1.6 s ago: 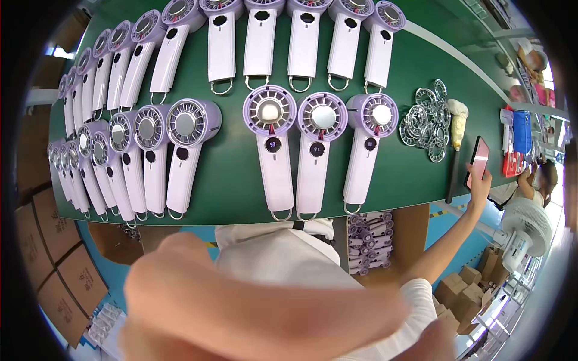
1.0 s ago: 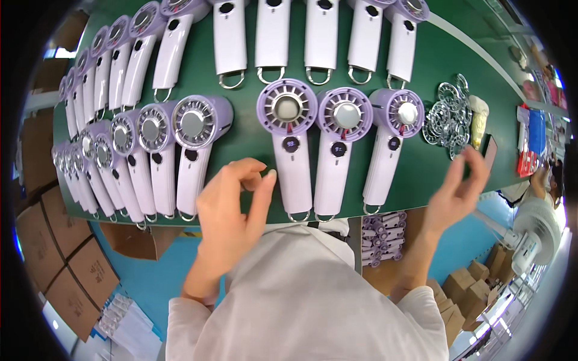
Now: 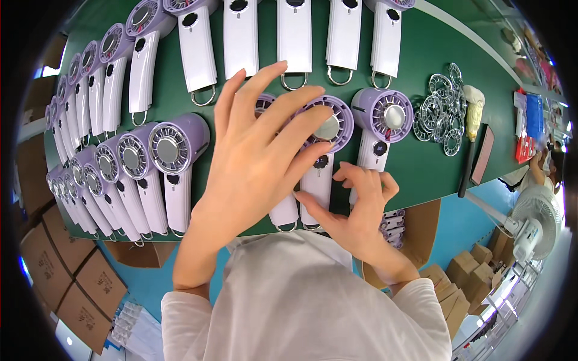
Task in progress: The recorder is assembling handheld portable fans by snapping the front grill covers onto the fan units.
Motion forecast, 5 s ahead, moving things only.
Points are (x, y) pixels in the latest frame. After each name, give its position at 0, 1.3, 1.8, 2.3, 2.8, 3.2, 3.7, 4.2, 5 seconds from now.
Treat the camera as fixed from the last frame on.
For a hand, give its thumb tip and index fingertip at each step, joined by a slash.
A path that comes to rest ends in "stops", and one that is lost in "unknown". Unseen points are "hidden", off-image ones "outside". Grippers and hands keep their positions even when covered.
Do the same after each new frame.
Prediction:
lilac handheld fan: (283, 209) (283, 209) (283, 209) (283, 209) (257, 161) (243, 157) (266, 101) (269, 102) (251, 104)
chrome ring grill cover: hidden hidden hidden hidden (462, 103) (443, 76) (368, 10) (285, 47) (295, 61)
left hand: (312, 144)/(319, 113) (270, 200)/(276, 174) (274, 203)/(279, 173) (259, 189)/(239, 166) (267, 164)/(240, 155) (260, 161)/(241, 145) (295, 102)/(280, 84) (299, 108)/(275, 93) (266, 93)/(268, 108)
right hand: (308, 192)/(340, 161) (318, 215)/(322, 188) (328, 215)/(339, 187) (352, 194)/(375, 161) (451, 102)/(463, 99) (457, 73)/(456, 72) (392, 0)/outside (300, 33)/(287, 5) (295, 45)/outside

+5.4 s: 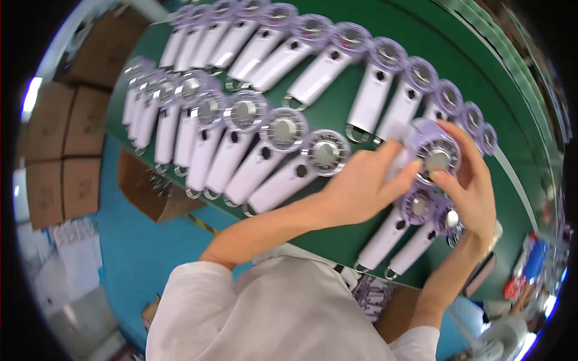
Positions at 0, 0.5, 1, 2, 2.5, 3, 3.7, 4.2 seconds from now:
lilac handheld fan: (406, 162) (413, 170) (414, 170) (112, 95) hidden hidden hidden hidden
lilac handheld fan: (397, 228) (397, 228) (397, 228) (397, 228) (397, 228) (393, 219) (399, 202) (398, 208)
chrome ring grill cover: (439, 160) (452, 170) (462, 182) (111, 82) hidden hidden hidden hidden
chrome ring grill cover: hidden hidden hidden hidden hidden (469, 230) (482, 239) (479, 226)
left hand: (414, 170)/(398, 161) (426, 180)/(411, 169) (418, 191)/(405, 156) (127, 92)/(123, 89) (170, 143)/(174, 129) (396, 223)/(378, 203) (396, 197)/(388, 181) (407, 218)/(397, 200)
right hand: (430, 177)/(440, 123) (437, 196)/(451, 117) (436, 207)/(460, 107) (470, 190)/(467, 181) (491, 208)/(492, 202) (466, 225)/(472, 219) (482, 226)/(477, 210) (475, 226)/(484, 210)

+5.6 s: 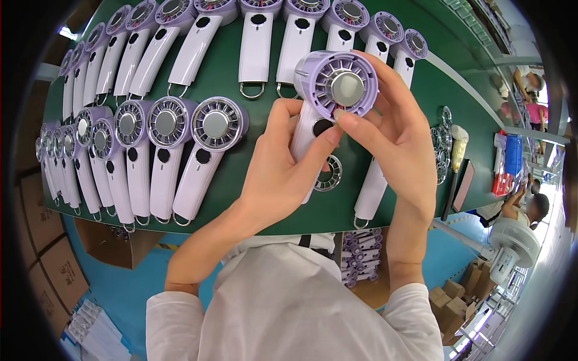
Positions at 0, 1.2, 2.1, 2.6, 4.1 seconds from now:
right hand: (341, 117)/(356, 57) (336, 106)/(345, 48) (343, 118)/(355, 54) (347, 118)/(357, 57) (369, 92)/(376, 47)

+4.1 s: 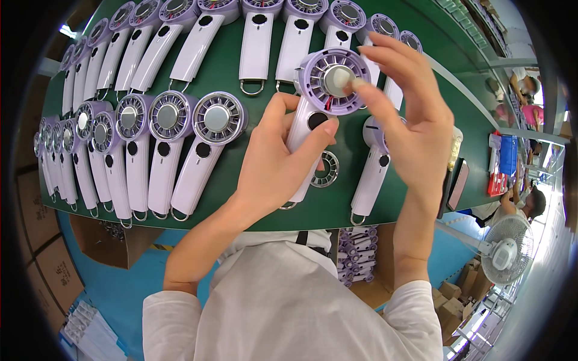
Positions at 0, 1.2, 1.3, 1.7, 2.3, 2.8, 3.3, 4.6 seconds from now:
lilac handheld fan: (316, 125) (283, 111) (283, 111) (292, 117) (325, 145) (326, 151) (325, 145) (293, 113)
chrome ring grill cover: (323, 169) (329, 168) (341, 173) (380, 159) (387, 125) (377, 125) (342, 124) (344, 70)
left hand: (336, 127)/(314, 118) (299, 104)/(287, 102) (298, 104)/(286, 100) (302, 113)/(297, 101) (347, 154)/(326, 139) (331, 131)/(325, 140) (291, 118)/(304, 129) (318, 153)/(252, 76)
right hand: (366, 90)/(373, 48) (325, 174)/(329, 159) (331, 174)/(331, 157) (364, 151)/(363, 138) (390, 120)/(394, 104) (374, 114)/(381, 104) (364, 130)/(372, 76) (328, 105)/outside

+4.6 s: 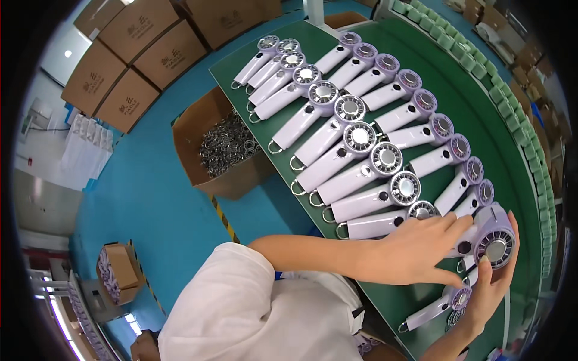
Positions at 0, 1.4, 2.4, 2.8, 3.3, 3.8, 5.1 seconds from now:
lilac handheld fan: (462, 247) (249, 60) hidden hidden hidden hidden hidden
lilac handheld fan: (443, 307) (443, 307) (443, 307) (441, 299) (446, 283) (443, 278) (447, 273)
chrome ring grill cover: (495, 249) (256, 40) hidden hidden hidden hidden hidden
left hand: (458, 269)/(464, 221) (268, 67)/(246, 54) (436, 298)/(432, 282) (440, 303)/(437, 287) (443, 290)/(442, 273) (439, 287)/(437, 269) (444, 281)/(439, 263)
right hand: (482, 255)/(507, 216) (482, 251)/(484, 240) (459, 315)/(465, 310) (457, 300)/(473, 286) (459, 288)/(483, 271) (457, 281)/(480, 264) (459, 272)/(482, 252)

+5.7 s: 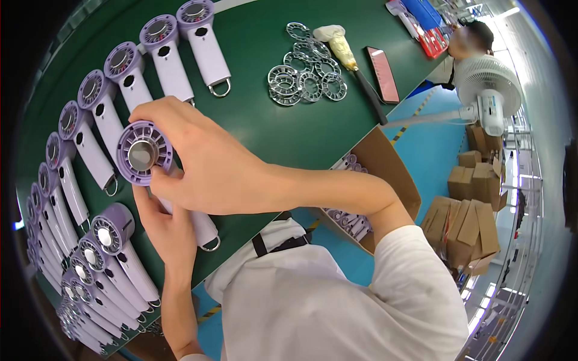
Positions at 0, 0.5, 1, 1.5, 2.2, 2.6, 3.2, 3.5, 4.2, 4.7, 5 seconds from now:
lilac handheld fan: (167, 183) (177, 180) (186, 173) (189, 171) (199, 175) (198, 177) (177, 184) (181, 178) (183, 171) hidden hidden
chrome ring grill cover: hidden (285, 83) (269, 84) (247, 100) (193, 135) (189, 143) (189, 144) (190, 140) (186, 116) hidden hidden
left hand: (176, 177)/(152, 158) (189, 168)/(184, 162) (195, 164)/(189, 168) (197, 166)/(186, 162) (213, 173)/(199, 170) (217, 175)/(200, 171) (187, 168)/(193, 178) (181, 170)/(189, 178) (207, 195)/(158, 180) unknown
right hand: (161, 171)/(144, 119) (292, 74)/(292, 61) (277, 81)/(275, 70) (240, 88)/(233, 71) (178, 129)/(171, 117) (177, 147)/(161, 141) (167, 153)/(148, 153) (195, 157)/(151, 91) (191, 134)/(177, 76) (226, 39)/(216, 40) (231, 48)/(224, 48)

